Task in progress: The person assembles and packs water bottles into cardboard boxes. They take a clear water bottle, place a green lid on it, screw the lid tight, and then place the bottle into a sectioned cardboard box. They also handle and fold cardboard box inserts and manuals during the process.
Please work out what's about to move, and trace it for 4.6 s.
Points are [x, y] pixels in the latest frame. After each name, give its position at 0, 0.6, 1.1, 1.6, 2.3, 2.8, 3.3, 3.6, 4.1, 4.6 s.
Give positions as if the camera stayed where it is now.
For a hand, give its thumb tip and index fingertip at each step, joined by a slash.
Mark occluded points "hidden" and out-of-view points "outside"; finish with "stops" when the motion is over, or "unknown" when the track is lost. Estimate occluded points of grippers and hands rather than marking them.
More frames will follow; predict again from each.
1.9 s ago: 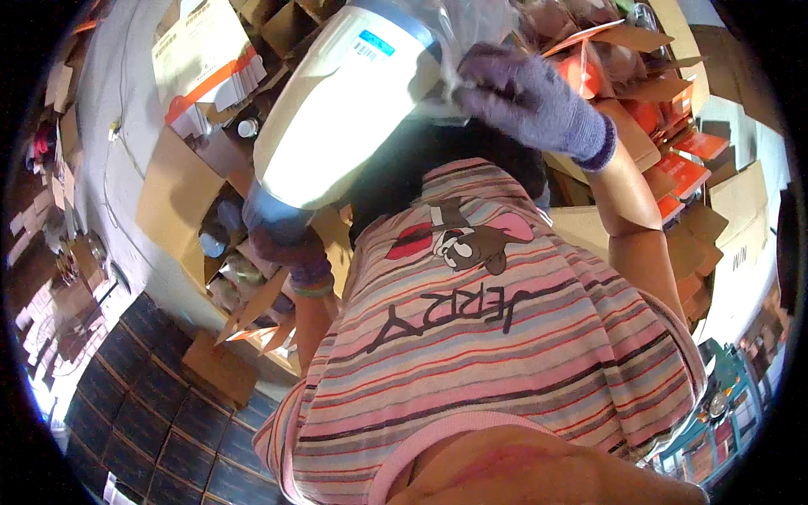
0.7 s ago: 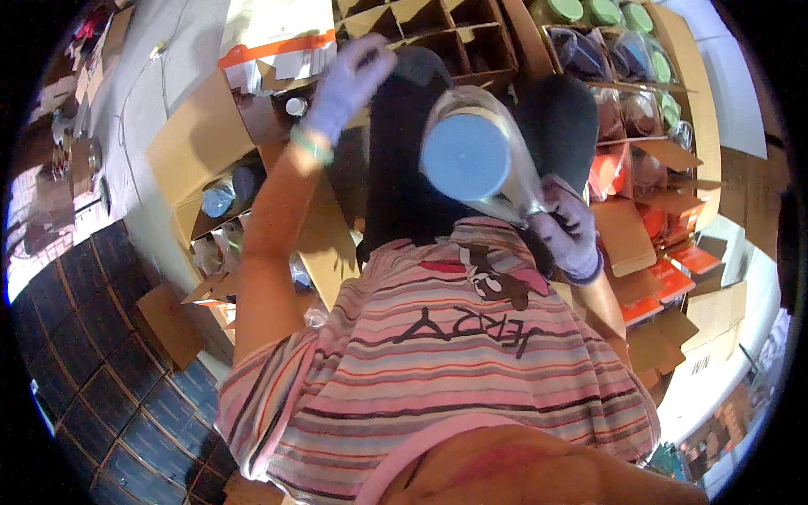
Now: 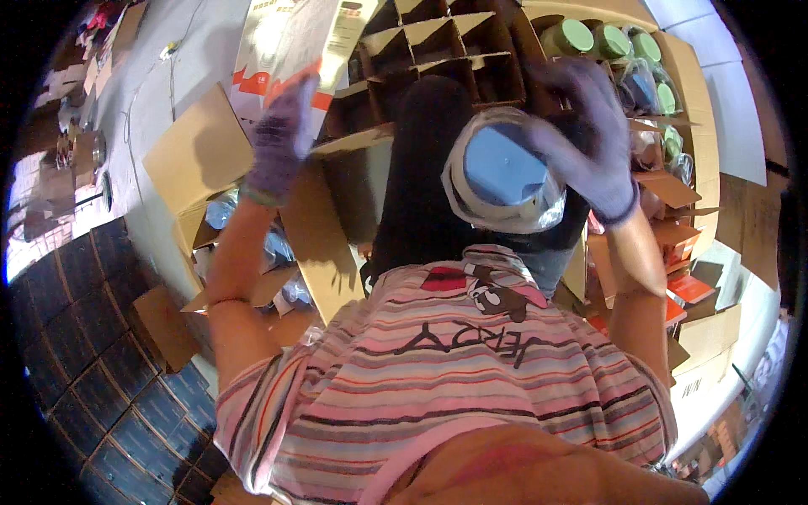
white and orange product box: [306, 44] outside outside [609, 20] [532, 25] [529, 35] [524, 31] [505, 1] outside [485, 1]
left hand: [305, 109]/[314, 77] outside outside unknown
right hand: [534, 120]/[543, 70] [549, 20]/outside [651, 21]/outside unknown

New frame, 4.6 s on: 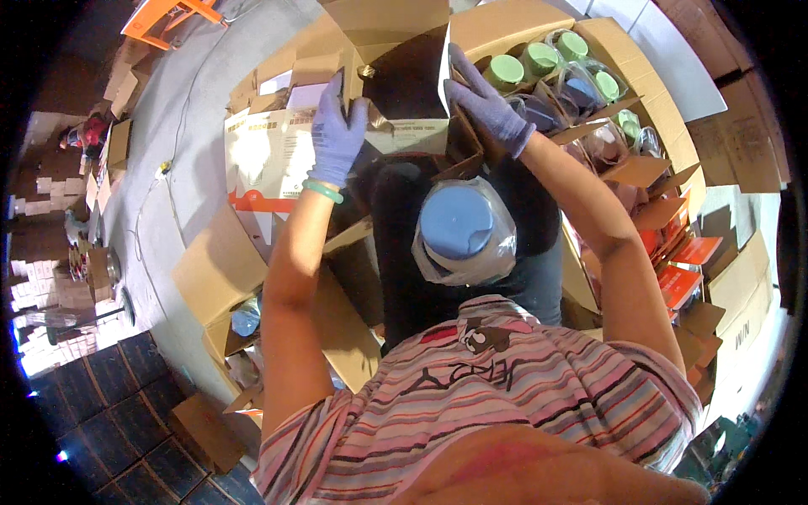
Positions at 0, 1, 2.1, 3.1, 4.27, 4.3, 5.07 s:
white thermos with blue cap: [462, 231] [462, 231] [422, 19] [394, 55] [404, 87] [409, 84] [445, 51]
clear plastic bag: [467, 270] [467, 270] [449, 22] [408, 68] [434, 82] [442, 80] [447, 71]
white and orange product box: [401, 88] [410, 83] [425, 121] [429, 106] [441, 112] [446, 113] [407, 123]
left hand: [365, 103]/[341, 78] [422, 119]/[427, 81] [433, 120]/[437, 79] [435, 120]/[415, 111] [438, 123]/[431, 98] [439, 121]/[432, 96] [383, 101]/[372, 72]
right hand: [448, 87]/[452, 53] [505, 107]/[492, 79] outside [429, 82]/[446, 52] [433, 358]/[386, 361] [443, 355]/[397, 358] [524, 269]/[509, 245]

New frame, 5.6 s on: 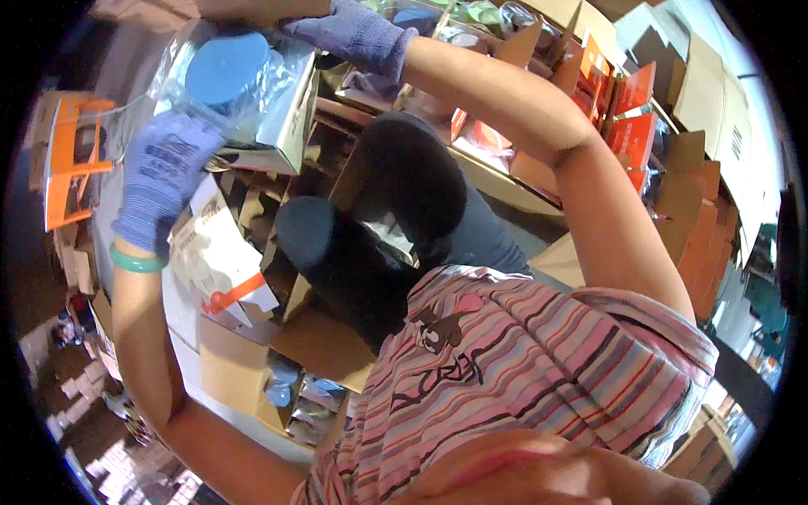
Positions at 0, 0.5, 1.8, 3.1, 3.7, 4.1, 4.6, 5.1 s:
white thermos with blue cap: [231, 78] hidden hidden hidden [592, 2] [611, 12] [597, 8] outside
clear plastic bag: [246, 114] hidden hidden hidden [597, 12] [615, 27] [601, 19] outside
white and orange product box: [259, 116] [578, 4] outside outside outside [537, 5] [525, 4] outside
green thermos with handle: hidden [482, 9] outside [261, 191] [259, 125] stops
clear plastic bag: hidden [487, 17] outside [254, 181] [248, 115] stops
left hand: [194, 149]/[214, 127] outside outside [241, 202]/[242, 196] [347, 38]/[334, 15] outside outside [357, 2]/[354, 8]
right hand: [277, 40]/[283, 37] [645, 16]/[632, 7] [583, 0]/[590, 0] outside [574, 41]/[593, 31] [582, 56]/[597, 46] [574, 43]/[589, 35] [575, 29]/[581, 11]

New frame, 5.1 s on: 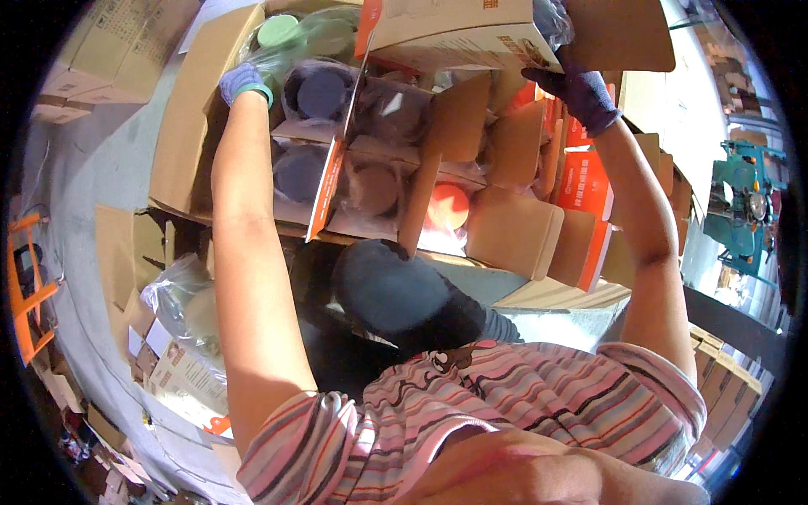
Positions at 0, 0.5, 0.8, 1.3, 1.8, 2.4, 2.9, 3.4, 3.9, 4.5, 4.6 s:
white thermos with blue cap: [550, 20] [580, 29] [553, 18] [506, 4] outside hidden hidden hidden hidden hidden hidden
clear plastic bag: [557, 30] [583, 34] hidden hidden hidden hidden hidden hidden hidden hidden hidden
white and orange product box: [461, 32] [489, 55] [463, 34] [467, 42] [430, 40] [414, 49] [444, 51] [398, 53] [397, 47] [420, 58] [420, 58]
left hand: [259, 58]/[256, 65] [258, 65]/[260, 70] [274, 69]/[270, 72] outside/[339, 4] [382, 14]/[403, 35] [321, 18]/[309, 19] [227, 113]/[232, 111] [262, 100]/[255, 93] [246, 110]/[234, 97] [159, 366]/[157, 353] [156, 361]/[147, 347]
right hand: [534, 77]/[541, 49] [549, 80]/[551, 63] [537, 61]/[545, 38] [526, 51]/[534, 30] [503, 28]/[509, 11] outside outside [341, 23]/outside [414, 77]/[408, 51] [339, 163]/[306, 126] [330, 285]/[291, 256]

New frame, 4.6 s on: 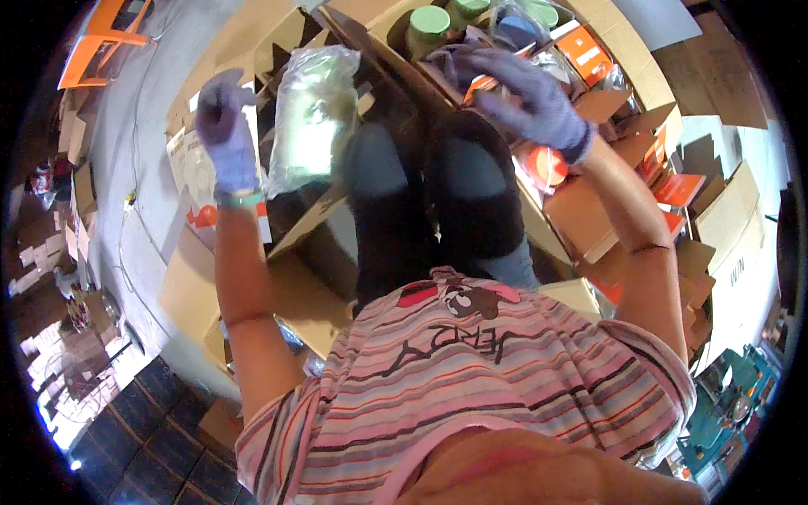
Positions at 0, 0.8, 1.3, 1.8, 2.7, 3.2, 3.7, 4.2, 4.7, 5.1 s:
green thermos with handle: [312, 120] [265, 153] [437, 153] [360, 206] [314, 220] [399, 227] [385, 250] [392, 223] [382, 290] [467, 274]
clear plastic bag: [316, 95] [234, 158] [464, 187] [380, 212] [437, 198] hidden hidden hidden [407, 202] [407, 202]
green threaded thermos base: hidden hidden hidden hidden [392, 150] [501, 215] [443, 304] [469, 244] [434, 373] [445, 248]
left hand: [242, 85]/[239, 76] [204, 204]/[209, 181] [387, 324]/[277, 254] [278, 291]/[248, 247] [247, 338]/[213, 299] [317, 308]/[265, 263] [299, 249]/[293, 226] [311, 248]/[308, 220] [349, 240]/[369, 226] [386, 311]/[377, 235]
right hand: [483, 97]/[473, 58] [361, 213]/[371, 118] [506, 155]/[499, 121] [414, 254]/[424, 231] [441, 239]/[436, 232] [493, 244]/[470, 144] [459, 349]/[409, 293] [451, 291]/[462, 171] [458, 394]/[427, 393] [485, 318]/[418, 88]

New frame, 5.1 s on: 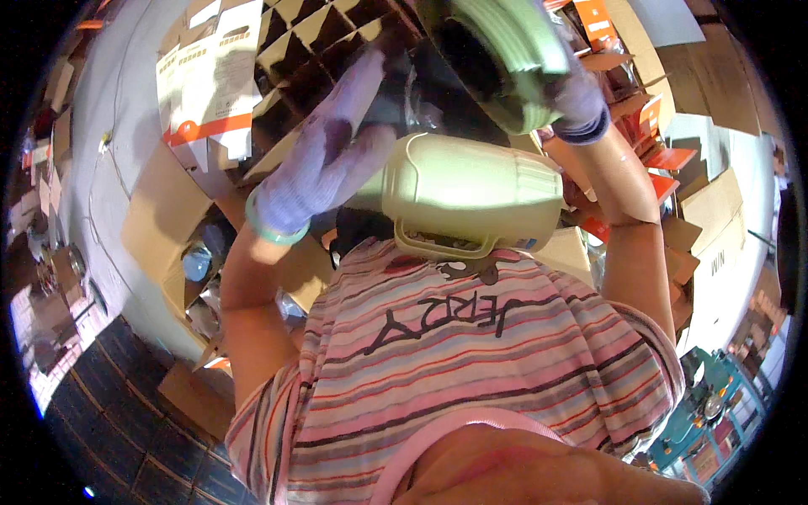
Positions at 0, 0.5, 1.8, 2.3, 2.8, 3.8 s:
green threaded thermos base: [495, 57] [439, 47] [499, 62] [496, 66] [442, 84] hidden
stack of flat printed boxes: [208, 82] [208, 82] [221, 88] [289, 31] [302, 23] [302, 23]
silver glass thermos liner: hidden hidden [238, 158] [238, 158] [243, 152] [469, 108]
left hand: [401, 165]/[404, 76] [422, 206]/[450, 126] [189, 116]/[196, 127] [293, 61]/[299, 64] [257, 156]/[234, 145] [320, 179]/[263, 137]
right hand: [558, 86]/outside [476, 28]/outside [506, 49]/[497, 17] [495, 85]/[495, 16] [437, 96]/[410, 38] [538, 138]/[535, 33]

